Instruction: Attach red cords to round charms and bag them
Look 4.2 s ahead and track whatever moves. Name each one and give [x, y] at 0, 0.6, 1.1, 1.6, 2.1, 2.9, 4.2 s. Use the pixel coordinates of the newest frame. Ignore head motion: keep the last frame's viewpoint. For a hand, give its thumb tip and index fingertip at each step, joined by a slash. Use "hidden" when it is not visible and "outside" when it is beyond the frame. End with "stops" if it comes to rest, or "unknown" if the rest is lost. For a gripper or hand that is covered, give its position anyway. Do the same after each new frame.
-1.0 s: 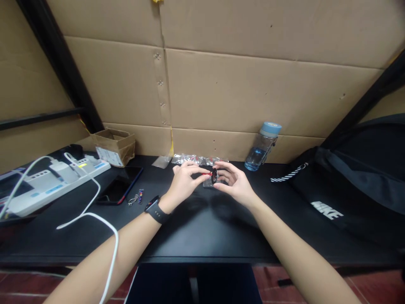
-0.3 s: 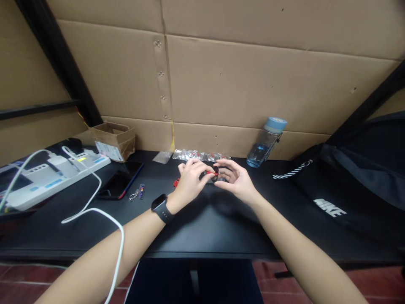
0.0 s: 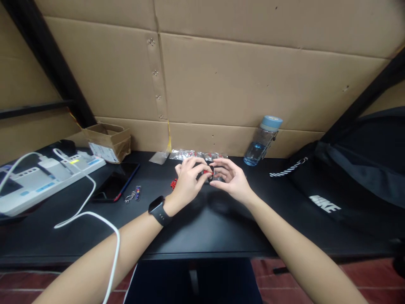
round silver metal disc charm: [211, 173] [209, 173] [212, 174] [212, 182] [225, 194] [221, 196] [221, 196]
round silver metal disc charm: hidden hidden hidden hidden hidden [241, 174] [230, 164]
short red cord piece: [207, 173] [205, 173] [210, 173] [214, 181] [227, 190] [222, 193] [222, 193]
left hand: [210, 172]/[210, 174] [208, 174]/[209, 175] [210, 174]/[211, 175] [204, 178]/[209, 172] [202, 178]/[209, 180] [179, 178]/[182, 176] [199, 168]/[201, 168]
right hand: [212, 185]/[215, 162] [209, 185]/[213, 167] [217, 177]/[212, 174] [217, 182]/[216, 184] [227, 190]/[229, 191] [236, 178]/[231, 172] [230, 172]/[230, 158]

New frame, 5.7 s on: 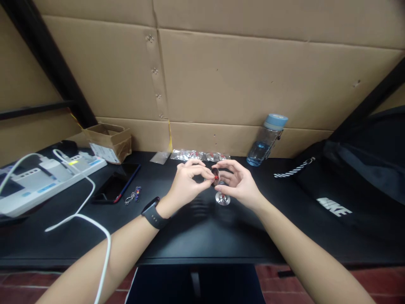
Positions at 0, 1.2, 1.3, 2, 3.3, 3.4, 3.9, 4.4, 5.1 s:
round silver metal disc charm: [223, 198] [223, 198] [223, 198] [224, 199] [225, 177] [223, 174] [215, 174] [215, 174] [234, 165]
round silver metal disc charm: [216, 176] [214, 176] [215, 176] [213, 193] [212, 176] [212, 174] [214, 174] [213, 174] [234, 165]
short red cord piece: [223, 195] [223, 195] [223, 195] hidden [227, 178] [227, 174] [218, 174] [220, 175] [240, 165]
short red cord piece: [215, 178] [212, 175] [213, 175] [215, 187] [209, 176] [209, 173] [211, 174] [211, 174] [229, 167]
left hand: [214, 178]/[212, 180] [214, 176]/[205, 167] [214, 176]/[205, 168] [215, 186]/[216, 185] [208, 174]/[208, 175] [208, 173]/[209, 173] [211, 173]/[211, 173] [211, 174]/[211, 174] [214, 198]/[220, 178]
right hand: [218, 189]/[220, 165] [219, 179]/[214, 175] [220, 178]/[215, 178] [219, 186]/[218, 187] [228, 176]/[229, 178] [228, 172]/[229, 174] [218, 175]/[219, 173] [213, 184]/[213, 166] [235, 174]/[233, 159]

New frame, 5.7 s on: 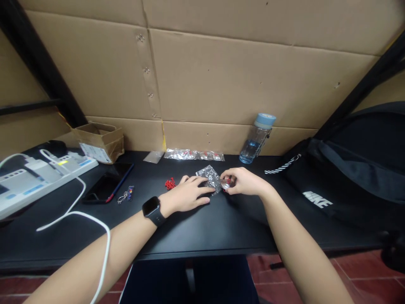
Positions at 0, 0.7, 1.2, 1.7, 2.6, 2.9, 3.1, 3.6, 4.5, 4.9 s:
round silver metal disc charm: [227, 182] [229, 183] [224, 185] [223, 187] [215, 184] [213, 182] [213, 181] [211, 177] stops
round silver metal disc charm: [226, 182] [228, 184] [224, 186] [223, 187] [215, 185] [213, 182] [212, 182] [210, 178] stops
short red cord piece: [229, 180] [230, 180] [224, 183] [222, 183] [218, 184] [216, 181] [216, 181] [212, 178] stops
short red cord piece: [223, 176] [226, 190] hidden hidden hidden hidden hidden hidden hidden hidden
right hand: [228, 191]/[221, 183] [232, 190]/[221, 187] [225, 191]/[222, 187] [226, 191]/[223, 189] [220, 189]/[219, 187] [216, 186]/[215, 183] [216, 186]/[216, 183] [214, 180]/[212, 180] [214, 183]/[218, 177] [215, 180]/[219, 175]

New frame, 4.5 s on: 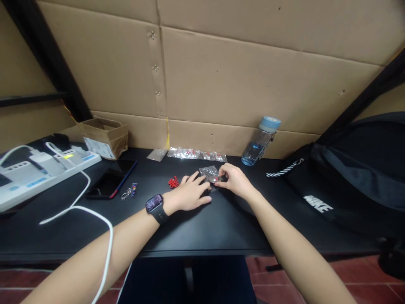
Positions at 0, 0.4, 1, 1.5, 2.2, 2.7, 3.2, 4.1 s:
round silver metal disc charm: [213, 179] [214, 178] [214, 174] [214, 174] [214, 178] [214, 180] [214, 179] [211, 166]
round silver metal disc charm: [213, 180] [213, 179] [214, 175] [213, 174] [213, 179] [213, 181] [213, 180] [211, 166]
short red cord piece: [216, 179] [215, 178] [214, 172] [214, 172] [215, 178] hidden hidden [211, 166]
small clear zip bag: [209, 176] [210, 176] [213, 179] [217, 180] [212, 178] [212, 180] [211, 179] [211, 166]
left hand: [211, 200]/[210, 190] [211, 201]/[215, 190] [208, 198]/[213, 191] [210, 182]/[209, 180] [205, 175]/[201, 184] [206, 177]/[209, 177] [207, 184]/[205, 180] [203, 171]/[201, 176]
right hand: [216, 183]/[221, 178] [217, 181]/[221, 175] [215, 184]/[214, 172] [221, 180]/[220, 176] [219, 179]/[223, 186] [221, 181]/[209, 179] [215, 180]/[208, 170] [215, 172]/[219, 162]

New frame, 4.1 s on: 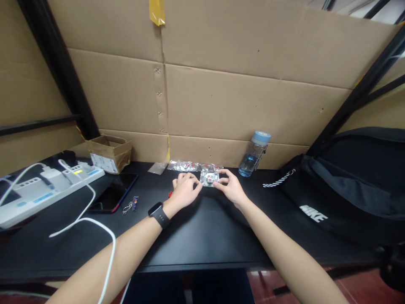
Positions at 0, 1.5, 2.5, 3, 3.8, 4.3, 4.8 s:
small clear zip bag: [209, 178] [217, 169] stops
round silver metal disc charm: hidden [228, 173] [237, 171] stops
left hand: [202, 184]/[200, 189] [153, 165]/[160, 159] [154, 165]/[155, 161] [150, 166]/[154, 159] [156, 167]/[155, 161] [153, 165]/[152, 165] [150, 165]/[152, 164]
right hand: [213, 184]/[217, 174] [224, 176]/[224, 172] [232, 174]/[231, 170] stops

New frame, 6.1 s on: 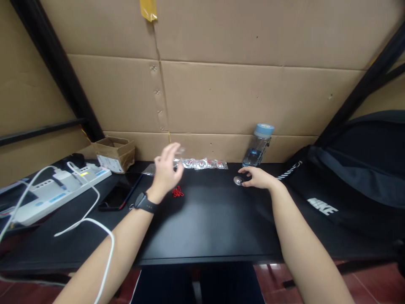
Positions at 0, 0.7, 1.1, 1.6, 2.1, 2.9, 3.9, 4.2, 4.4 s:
small clear zip bag: [178, 155] [216, 182] [209, 184] stops
round silver metal disc charm: [242, 177] [240, 178] [239, 178] [240, 179] [240, 170] [229, 168] [208, 176] stops
short red cord piece: hidden hidden hidden hidden hidden [186, 175] [206, 177] stops
left hand: [179, 164]/[180, 146] [207, 197]/[215, 170] [182, 181]/[188, 179] [182, 195]/[184, 195] [179, 181]/[181, 184] [184, 175]/[183, 176] [206, 175]/[207, 177] stops
right hand: [243, 184]/[238, 173] [239, 185]/[235, 177] [240, 184]/[236, 177] [241, 185]/[237, 177] [240, 178]/[235, 167] [229, 176]/[226, 163] [211, 186]/[210, 169] stops

